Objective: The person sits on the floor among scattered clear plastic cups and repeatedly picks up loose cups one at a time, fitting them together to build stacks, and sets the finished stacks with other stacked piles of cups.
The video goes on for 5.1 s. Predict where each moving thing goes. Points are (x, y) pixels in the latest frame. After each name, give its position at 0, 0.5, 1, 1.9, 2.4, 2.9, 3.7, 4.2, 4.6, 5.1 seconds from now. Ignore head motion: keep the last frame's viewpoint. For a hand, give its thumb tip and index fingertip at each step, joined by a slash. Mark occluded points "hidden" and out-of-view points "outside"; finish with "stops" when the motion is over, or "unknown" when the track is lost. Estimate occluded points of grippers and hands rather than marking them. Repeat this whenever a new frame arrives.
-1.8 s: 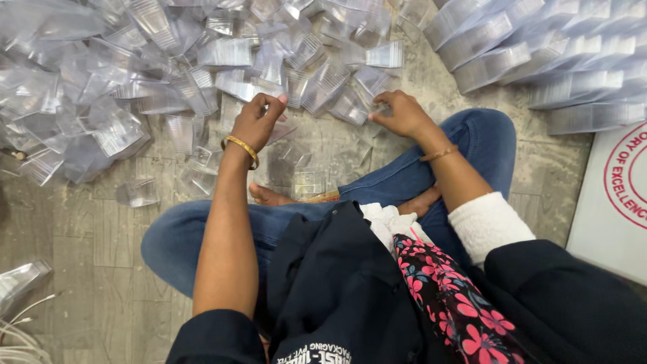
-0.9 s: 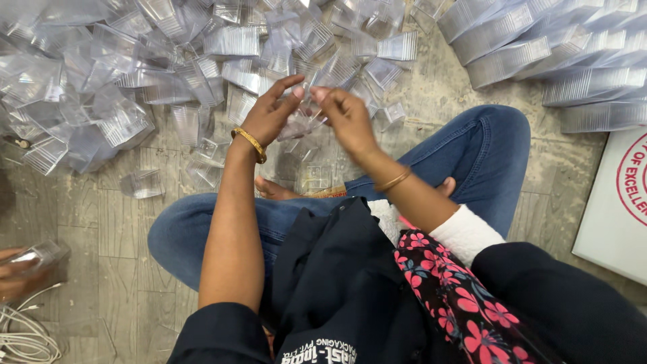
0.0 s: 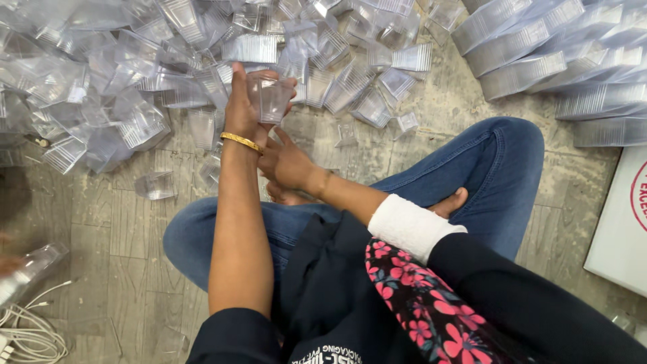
stack of clear plastic cups: (270, 99) (279, 100) (314, 123) (320, 125) (320, 113) (311, 105) (334, 139) (320, 136) (327, 140) (334, 132)
short stack of clear cups: (395, 85) (395, 85) (395, 85) (373, 108) hidden hidden hidden hidden hidden hidden
short stack of clear cups: (411, 58) (411, 58) (411, 58) (411, 58) (411, 58) (411, 58) (411, 58) (398, 73) (363, 102) (369, 114)
left hand: (233, 62)/(273, 74) (244, 64)/(277, 69) (319, 98)/(319, 95) (325, 98)/(329, 96) (304, 73)/(333, 86) (298, 73)/(313, 83) (342, 114)/(351, 109) (325, 97)/(326, 114) (337, 107)/(340, 111) (351, 123)/(345, 101)
right hand: (263, 174)/(260, 165) (327, 131)/(319, 126) (353, 99)/(345, 95) (384, 100)/(374, 91) (366, 125)/(364, 100) (372, 133)/(389, 94) (381, 96)/(375, 94) (409, 86)/(411, 77) (375, 130)/(374, 113) (381, 124)/(377, 92)

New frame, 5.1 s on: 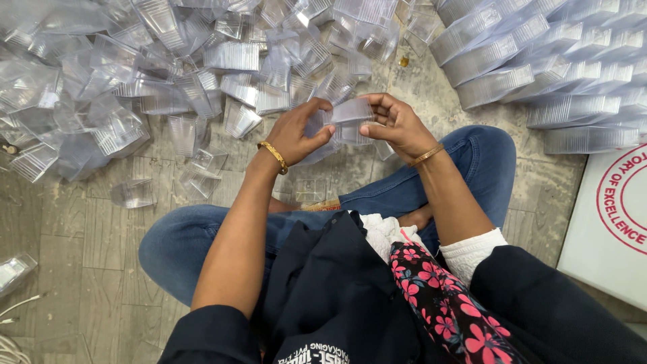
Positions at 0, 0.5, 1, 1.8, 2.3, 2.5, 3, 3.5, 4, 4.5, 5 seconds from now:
stack of clear plastic cups: (317, 140) (283, 121) (315, 135) (321, 139) (320, 134) (314, 118) (309, 90) (295, 96) (299, 98) (308, 122) (411, 103)
short stack of clear cups: (351, 121) (386, 95) hidden hidden hidden hidden hidden hidden hidden hidden hidden
left hand: (334, 130)/(328, 108) (278, 91)/(259, 80) (315, 99)/(329, 88) (320, 109)/(331, 99) (314, 100)/(328, 88) (294, 83)/(312, 65) (279, 74)/(271, 51) (262, 75)/(266, 47) (264, 74)/(274, 45) (284, 79)/(312, 71) (273, 74)/(291, 69)
right hand: (363, 131)/(359, 101) (389, 116)/(401, 77) (354, 72)/(351, 59) (363, 101)/(365, 96) (362, 115)/(352, 108) (345, 131)/(343, 98) (317, 147)/(340, 110) (307, 157)/(325, 112) (313, 155)/(324, 112) (297, 180)/(313, 86) (394, 120)/(431, 90)

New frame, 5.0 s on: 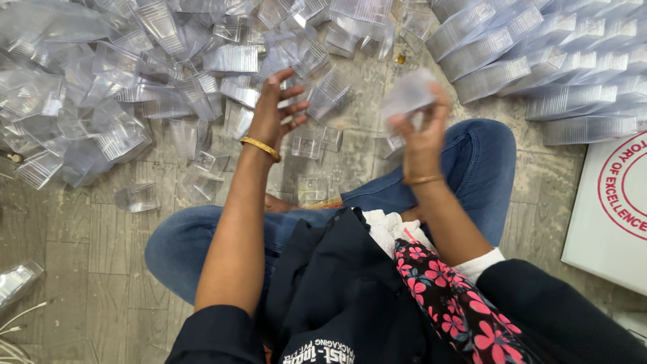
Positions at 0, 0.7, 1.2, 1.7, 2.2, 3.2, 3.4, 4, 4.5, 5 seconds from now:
stack of clear plastic cups: (409, 99) (470, 88) (476, 68) (477, 58) stops
stack of clear plastic cups: hidden hidden hidden hidden hidden hidden hidden (381, 84) (387, 70) (344, 108)
left hand: (272, 75)/(290, 70) (266, 81)/(285, 80) (265, 82)/(285, 81) (273, 88)/(291, 87) (271, 103)/(289, 102) (265, 90)/(278, 92) (268, 88)/(280, 91) (277, 90)/(288, 90) (287, 89)/(302, 95) (319, 101)/(325, 100)
right hand: (393, 117)/(428, 86) (503, 76)/(487, 71) (514, 47)/(500, 57) (426, 66)/(444, 50) outside (417, 59)/(419, 40) (429, 72)/(430, 55) (389, 83)/(392, 73) (387, 90)/(390, 77) (356, 126)/(349, 93)

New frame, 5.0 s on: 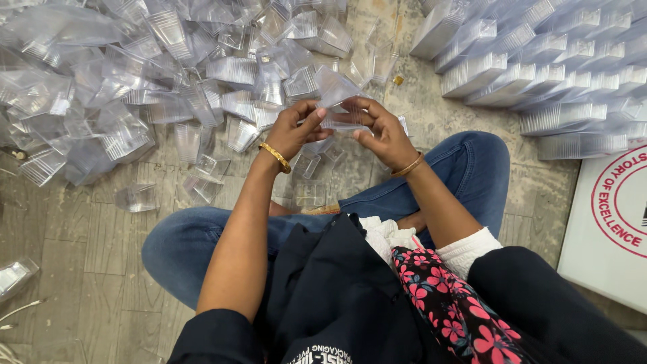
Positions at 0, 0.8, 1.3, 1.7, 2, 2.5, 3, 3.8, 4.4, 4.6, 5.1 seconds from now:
stack of clear plastic cups: (344, 117) (336, 107) (332, 97) (316, 138) (295, 119) (300, 124) (334, 150) (303, 120) (319, 134) (340, 166) (304, 134)
short stack of clear cups: hidden hidden hidden (396, 127) (396, 127) (378, 127) (355, 139) hidden hidden hidden hidden
short stack of clear cups: hidden hidden hidden hidden hidden (377, 92) (377, 92) (370, 97) (381, 105) (351, 154) hidden
clear plastic cup: hidden hidden hidden hidden hidden hidden hidden hidden hidden (382, 92) (399, 89)
left hand: (320, 110)/(326, 110) (307, 101)/(320, 105) (328, 122)/(320, 86) (311, 113)/(320, 118) (290, 96)/(295, 109) (305, 104)/(301, 110) (344, 137)/(345, 124) (303, 90)/(303, 92) (323, 116)/(322, 101) (354, 150)/(356, 127) (302, 95)/(300, 103)
right hand: (356, 135)/(350, 104) (351, 122)/(347, 106) (353, 122)/(349, 92) (346, 141)/(339, 127) (412, 112)/(418, 96) (390, 116)/(389, 111) (362, 136)/(360, 132) (384, 85)/(383, 81) (390, 101)/(386, 95) (356, 139)/(351, 138) (405, 75)/(412, 76)

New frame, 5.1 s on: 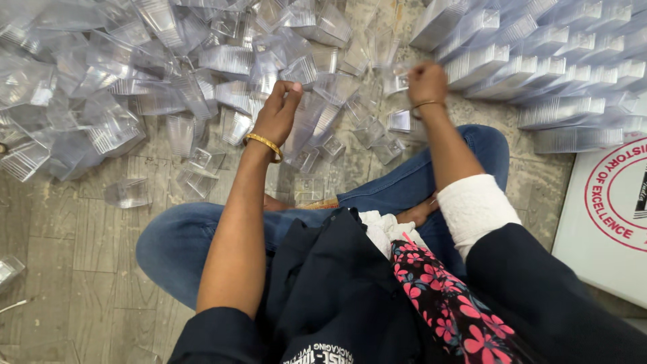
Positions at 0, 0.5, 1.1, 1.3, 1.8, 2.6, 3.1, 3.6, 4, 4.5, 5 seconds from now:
stack of clear plastic cups: (300, 126) (306, 129) (330, 147) (311, 120) (292, 106) (291, 111) (323, 138) (290, 109) (309, 118) (302, 102) (292, 94)
short stack of clear cups: (399, 121) (417, 114) (352, 127) hidden hidden hidden hidden hidden hidden hidden hidden
clear plastic cup: hidden hidden hidden hidden hidden (405, 102) (346, 107) hidden hidden hidden hidden
clear plastic cup: hidden hidden hidden hidden (293, 170) (293, 170) (292, 170) (291, 171) (341, 69) hidden hidden
left hand: (298, 87)/(296, 94) (304, 91)/(301, 101) (339, 116)/(345, 104) (298, 81)/(309, 78) (274, 64)/(286, 63) (282, 69)/(286, 71) (325, 106)/(327, 89) (260, 66)/(289, 64) (297, 78)/(311, 70) (272, 67)/(277, 39) (250, 66)/(270, 45)
right hand: (402, 67)/(410, 68) (429, 103)/(428, 106) (363, 116)/(357, 115) (339, 115)/(334, 114) (364, 136)/(360, 133) (401, 93)/(405, 88) (364, 102)/(355, 107) (293, 153)/(302, 149) (362, 77)/(363, 69) (312, 150)/(313, 112) (331, 128)/(323, 108)

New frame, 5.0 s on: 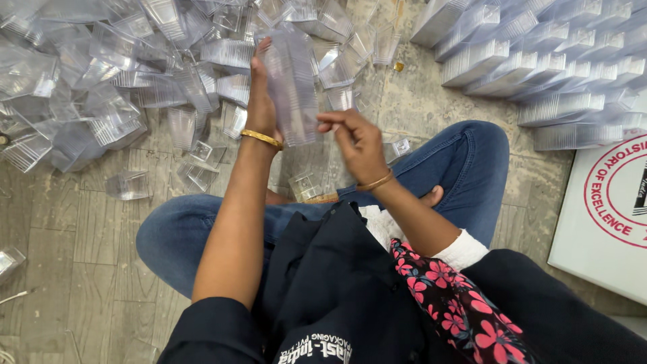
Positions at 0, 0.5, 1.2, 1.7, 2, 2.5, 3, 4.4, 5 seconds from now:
stack of clear plastic cups: (293, 89) (306, 116) (470, 87) stops
nested clear plastic cups: hidden hidden (368, 140) (362, 143) (368, 141) (311, 135) (303, 116) (306, 120) (301, 118)
left hand: (252, 61)/(271, 41) (269, 64)/(304, 62) (250, 69)/(255, 62) (271, 99)/(264, 82) (283, 103)/(278, 89) (318, 113)/(313, 101) (309, 100)/(310, 100) (310, 108)/(305, 107) (304, 100)/(297, 110)
right hand: (331, 124)/(324, 103) (293, 176)/(299, 74) (514, 65)/(490, 68) (368, 154)/(366, 130) (379, 141)/(377, 121) (366, 114)/(368, 113) (380, 82)/(386, 72) (402, 62)/(399, 36) (374, 89)/(373, 82)

